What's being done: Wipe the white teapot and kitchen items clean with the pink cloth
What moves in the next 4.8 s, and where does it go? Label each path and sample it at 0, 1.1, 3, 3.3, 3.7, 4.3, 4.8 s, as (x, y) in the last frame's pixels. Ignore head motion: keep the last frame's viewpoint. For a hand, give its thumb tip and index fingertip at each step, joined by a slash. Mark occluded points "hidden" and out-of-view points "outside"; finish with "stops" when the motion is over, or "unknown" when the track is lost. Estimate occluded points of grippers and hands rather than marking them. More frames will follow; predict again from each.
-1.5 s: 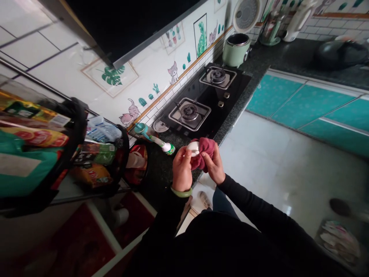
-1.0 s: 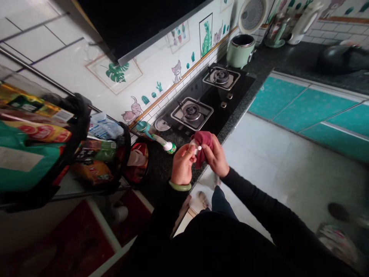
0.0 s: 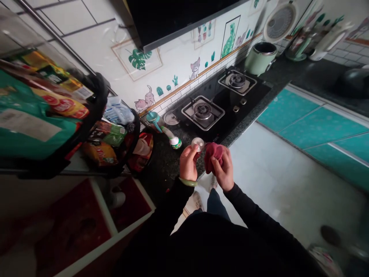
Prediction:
pink cloth: (212, 155) (212, 176) (197, 151) (196, 153) (195, 160) (198, 157) (197, 153)
white teapot lid: (198, 145) (202, 144) (213, 136) stops
left hand: (199, 144)/(198, 146) (200, 141)/(201, 142) (195, 162)/(190, 149) (196, 162)/(189, 150) stops
right hand: (212, 156)/(210, 151) (213, 171)/(212, 169) (199, 155)/(199, 151) (200, 156)/(198, 153) (195, 163)/(196, 159) (197, 159)/(197, 157) (199, 157)/(198, 154)

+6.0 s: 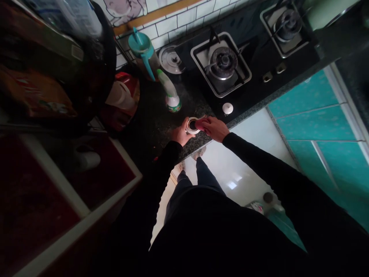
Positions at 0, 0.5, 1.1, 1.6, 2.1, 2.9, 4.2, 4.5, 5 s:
pink cloth: (201, 124) (195, 137) (197, 135) (202, 142) (193, 133) (190, 135) (191, 119) (189, 118) (184, 119)
right hand: (204, 127)/(202, 124) (198, 137)/(195, 128) (200, 134)/(197, 125) (206, 135)/(205, 128) (193, 136)/(193, 128) (190, 133)/(191, 129) (193, 124)/(195, 121) (190, 124)/(189, 121) (189, 124)/(187, 120)

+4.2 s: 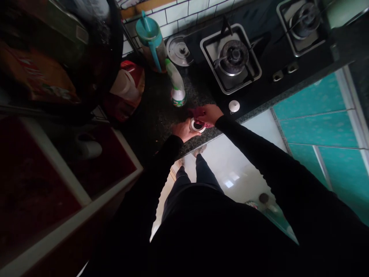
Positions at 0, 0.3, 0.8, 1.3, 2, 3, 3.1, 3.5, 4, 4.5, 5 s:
pink cloth: (197, 114) (195, 112) (189, 114) (194, 114) (196, 113) (198, 113) (202, 112) (224, 125) (218, 131) (214, 136) (203, 118)
white teapot: (198, 125) (199, 126) (200, 126) (199, 126) (199, 125) (199, 125) (200, 124) (195, 121) stops
left hand: (201, 134)/(192, 121) (201, 135)/(193, 123) (201, 134)/(192, 122) (202, 134)/(192, 122) (202, 134)/(192, 121) (204, 133)/(193, 123) (204, 133)/(193, 123) (200, 129)/(189, 121) (192, 127)/(189, 119) (196, 128)/(188, 114) (199, 127)/(190, 110)
right hand: (199, 120)/(200, 116) (196, 119)/(195, 116) (195, 119)/(192, 115) (194, 120)/(191, 111) (199, 119)/(197, 114) (199, 114)/(203, 113) (202, 112)/(205, 111) (233, 124)/(227, 115) unknown

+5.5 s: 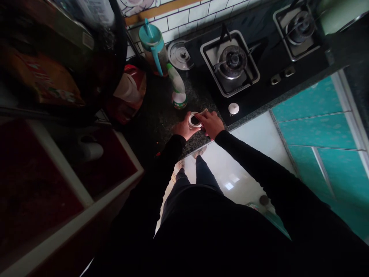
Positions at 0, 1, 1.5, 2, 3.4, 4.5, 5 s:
pink cloth: (202, 121) (204, 130) (204, 132) (204, 130) (201, 124) (199, 143) (198, 139)
left hand: (198, 130)/(190, 113) (199, 130)/(190, 113) (199, 129)/(190, 113) (199, 130)/(190, 113) (199, 131)/(189, 118) (196, 129)/(183, 120) (195, 131)/(183, 120)
right hand: (204, 124)/(196, 116) (194, 112)/(194, 113) (199, 115)/(199, 115) (199, 115)/(199, 115) (190, 114)/(189, 116) (198, 125)/(200, 127) (197, 125)/(199, 127)

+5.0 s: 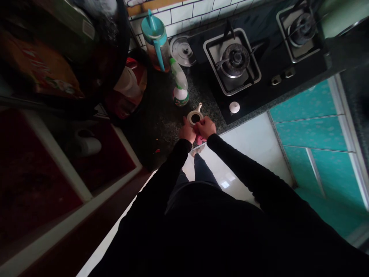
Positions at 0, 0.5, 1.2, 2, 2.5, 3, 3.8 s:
pink cloth: (199, 137) (207, 127) (220, 127) (207, 128) (218, 130) (210, 130) (208, 130)
left hand: (196, 129)/(184, 117) (202, 130)/(192, 118) (199, 127)/(195, 110) (200, 127)/(196, 111) stops
right hand: (198, 122)/(200, 124) (206, 125)/(204, 119) (202, 123)/(198, 120) (204, 125)/(197, 122) (198, 124)/(193, 121) (209, 123)/(203, 119) (204, 127)/(203, 117)

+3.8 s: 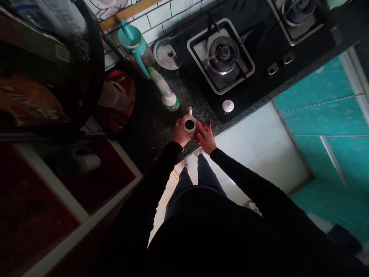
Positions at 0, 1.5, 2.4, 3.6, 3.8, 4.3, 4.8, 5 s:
left hand: (193, 133)/(189, 116) (194, 132)/(186, 114) (191, 132)/(197, 115) (193, 135)/(196, 117) (193, 135)/(196, 115) (193, 135)/(195, 108) (192, 135)/(195, 107) (193, 135)/(194, 105)
right hand: (198, 130)/(196, 120) (199, 139)/(195, 128) (198, 130)/(200, 122) (200, 116)/(200, 114) (202, 123)/(201, 119) (199, 123)/(199, 120) (195, 120)/(196, 118) (189, 115)/(191, 114)

